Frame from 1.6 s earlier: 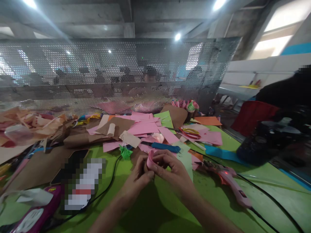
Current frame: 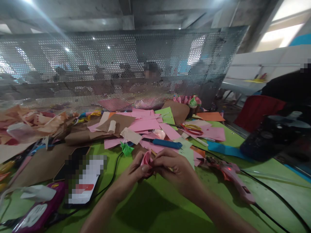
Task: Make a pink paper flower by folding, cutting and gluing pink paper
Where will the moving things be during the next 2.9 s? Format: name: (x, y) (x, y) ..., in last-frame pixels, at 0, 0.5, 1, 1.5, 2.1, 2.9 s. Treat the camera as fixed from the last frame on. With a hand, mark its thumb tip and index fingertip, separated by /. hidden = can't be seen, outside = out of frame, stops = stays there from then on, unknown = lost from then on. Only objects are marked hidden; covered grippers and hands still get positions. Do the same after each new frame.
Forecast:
left hand: (150, 164)/(153, 164) (152, 169)/(154, 164) (153, 172)/(155, 165) (152, 170)/(155, 158) (149, 165)/(151, 166) (150, 168)/(155, 165)
right hand: (153, 166)/(146, 167) (156, 167)/(151, 167) (155, 167)/(153, 168) (153, 166)/(156, 165) (156, 171)/(151, 170) (156, 165)/(151, 169)

